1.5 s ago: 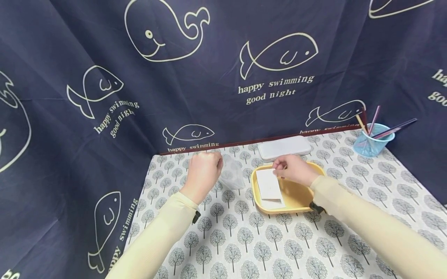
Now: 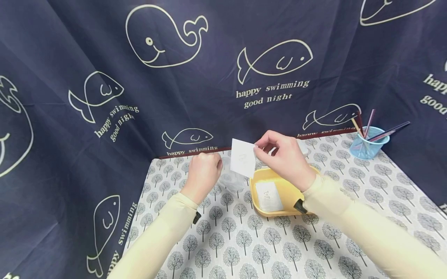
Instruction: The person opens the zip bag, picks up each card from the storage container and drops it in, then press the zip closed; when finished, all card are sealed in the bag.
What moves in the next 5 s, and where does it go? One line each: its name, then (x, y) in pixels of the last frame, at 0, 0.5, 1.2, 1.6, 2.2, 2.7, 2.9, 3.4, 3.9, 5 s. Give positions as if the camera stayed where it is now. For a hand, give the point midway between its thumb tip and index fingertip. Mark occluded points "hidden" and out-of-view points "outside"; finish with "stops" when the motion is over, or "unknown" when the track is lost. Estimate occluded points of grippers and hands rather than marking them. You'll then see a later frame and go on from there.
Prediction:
white paper card: (243, 158) (237, 167) (234, 172) (234, 171) (233, 172) (232, 174) hidden hidden hidden hidden
right hand: (261, 149) (255, 160) (250, 167) (250, 166) (247, 176) (244, 177) (243, 176) (247, 168) (267, 169) (274, 194)

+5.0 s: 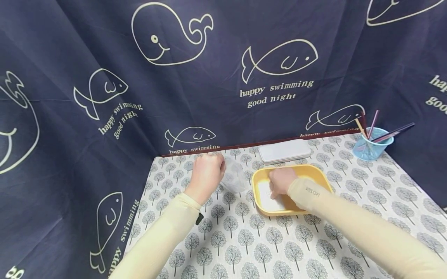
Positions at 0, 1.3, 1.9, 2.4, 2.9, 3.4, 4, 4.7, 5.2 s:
white paper card: (270, 197) (270, 190) (272, 183) (272, 160) (258, 156) (248, 163) (243, 171) (238, 173) hidden
right hand: (277, 194) (278, 181) (282, 175) (282, 157) (270, 153) (257, 161) (251, 174) (244, 178) (243, 175)

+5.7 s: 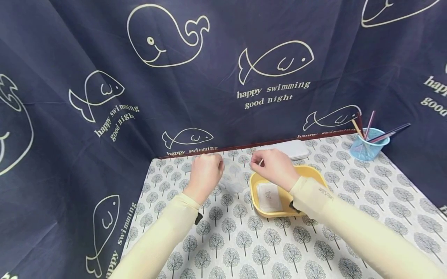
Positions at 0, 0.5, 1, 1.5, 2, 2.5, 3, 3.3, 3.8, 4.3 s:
white paper card: (269, 197) (269, 197) (269, 197) (269, 197) (269, 197) (265, 193) (264, 191) (263, 186) (259, 163) hidden
right hand: (258, 166) (267, 174) (275, 187) (279, 194) (279, 194) (280, 184) (279, 181) (279, 176) (281, 162) (270, 161)

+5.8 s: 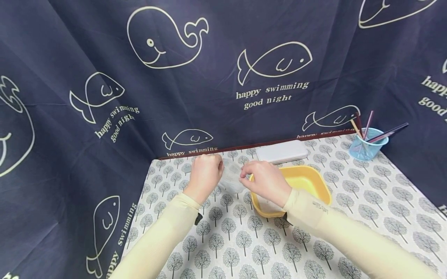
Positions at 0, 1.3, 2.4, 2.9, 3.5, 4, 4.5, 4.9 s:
white paper card: (267, 204) (267, 204) (267, 204) (267, 204) (267, 204) (266, 195) (266, 193) (265, 192)
right hand: (245, 179) (248, 171) (273, 183) (274, 196) (276, 192) (276, 186) (278, 184) (277, 182)

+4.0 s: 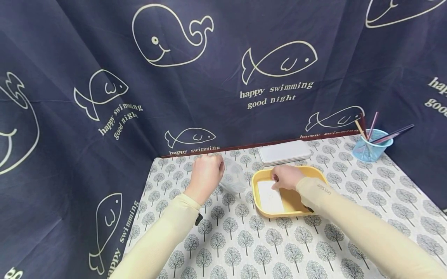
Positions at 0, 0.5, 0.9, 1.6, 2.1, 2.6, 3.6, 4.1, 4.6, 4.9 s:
white paper card: (270, 195) (270, 193) (269, 191) (271, 181) (264, 160) (248, 161) (237, 174) (234, 175) hidden hidden
right hand: (279, 186) (281, 184) (280, 182) (284, 174) (283, 158) (267, 160) (250, 179) (245, 183) (243, 183) (242, 180)

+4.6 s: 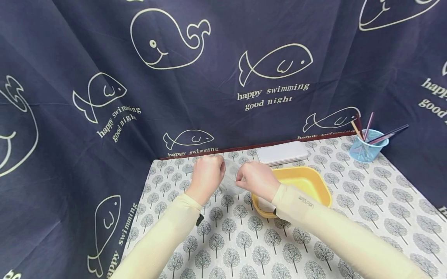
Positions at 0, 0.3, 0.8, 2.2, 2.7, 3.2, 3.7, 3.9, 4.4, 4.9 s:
white paper card: (265, 205) (265, 205) (265, 205) (265, 205) (265, 205) (265, 205) (266, 191) (266, 189) (264, 179) (261, 166)
right hand: (240, 184) (239, 180) (257, 163) (277, 201) (277, 202) (275, 187) (278, 181) (279, 180) (279, 173) (277, 159)

